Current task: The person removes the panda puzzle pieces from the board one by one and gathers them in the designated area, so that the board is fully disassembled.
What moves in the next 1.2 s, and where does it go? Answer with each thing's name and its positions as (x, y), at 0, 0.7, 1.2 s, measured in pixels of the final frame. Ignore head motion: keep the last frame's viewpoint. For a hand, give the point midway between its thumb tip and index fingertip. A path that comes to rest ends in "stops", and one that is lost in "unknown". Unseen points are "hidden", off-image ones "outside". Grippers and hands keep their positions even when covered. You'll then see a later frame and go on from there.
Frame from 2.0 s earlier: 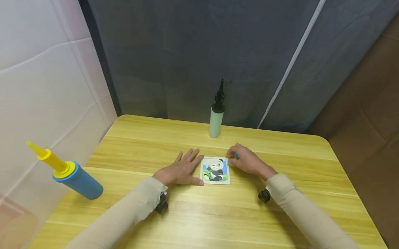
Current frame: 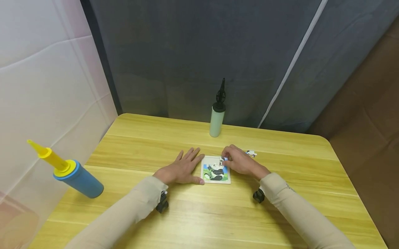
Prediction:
panda ear and sky corner puzzle piece: (223, 160) (229, 159) (247, 151)
right hand: (213, 160) (221, 154) (237, 147)

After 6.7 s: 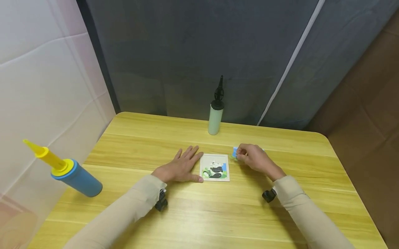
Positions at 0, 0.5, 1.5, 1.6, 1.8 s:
right hand: (228, 157) (229, 160) (221, 154) (217, 156) (211, 160)

